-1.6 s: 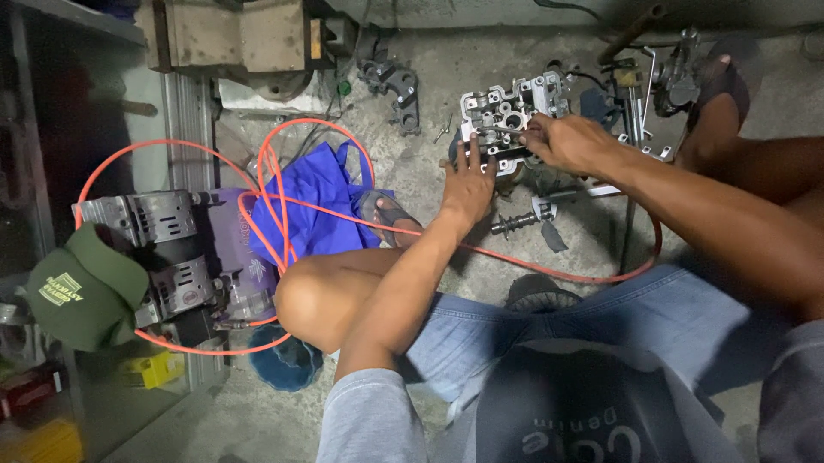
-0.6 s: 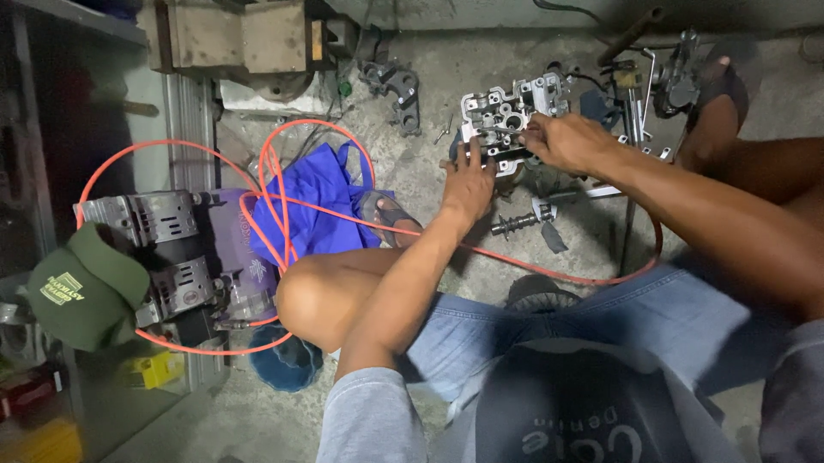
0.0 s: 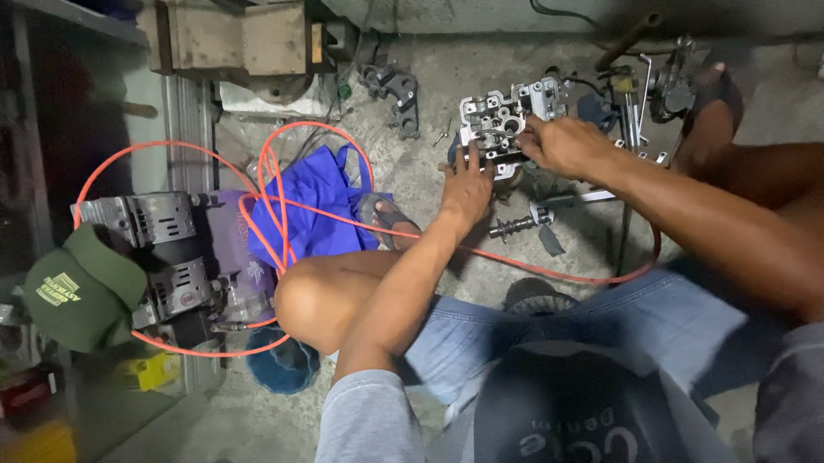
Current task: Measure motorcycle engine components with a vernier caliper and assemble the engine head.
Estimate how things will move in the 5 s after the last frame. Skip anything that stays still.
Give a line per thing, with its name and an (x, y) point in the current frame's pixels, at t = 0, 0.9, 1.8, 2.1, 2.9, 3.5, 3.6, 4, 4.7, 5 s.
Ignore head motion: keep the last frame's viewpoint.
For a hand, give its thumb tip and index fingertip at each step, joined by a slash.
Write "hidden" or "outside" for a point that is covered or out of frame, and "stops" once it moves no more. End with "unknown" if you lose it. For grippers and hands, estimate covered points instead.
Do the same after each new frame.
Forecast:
metal air blow gun with orange hose: (525, 136) (537, 136) (538, 136) (539, 136) (539, 135) (532, 137) (531, 137) (532, 137) (525, 144) (521, 154)
right hand: (528, 153)/(531, 139) (545, 150)/(548, 141) (543, 148)/(550, 140) (542, 150)/(550, 144) (543, 150)/(550, 143) (540, 150)/(549, 140) (538, 154)/(547, 144) (540, 160)/(553, 152) (549, 156)/(545, 152) (551, 169)/(544, 167)

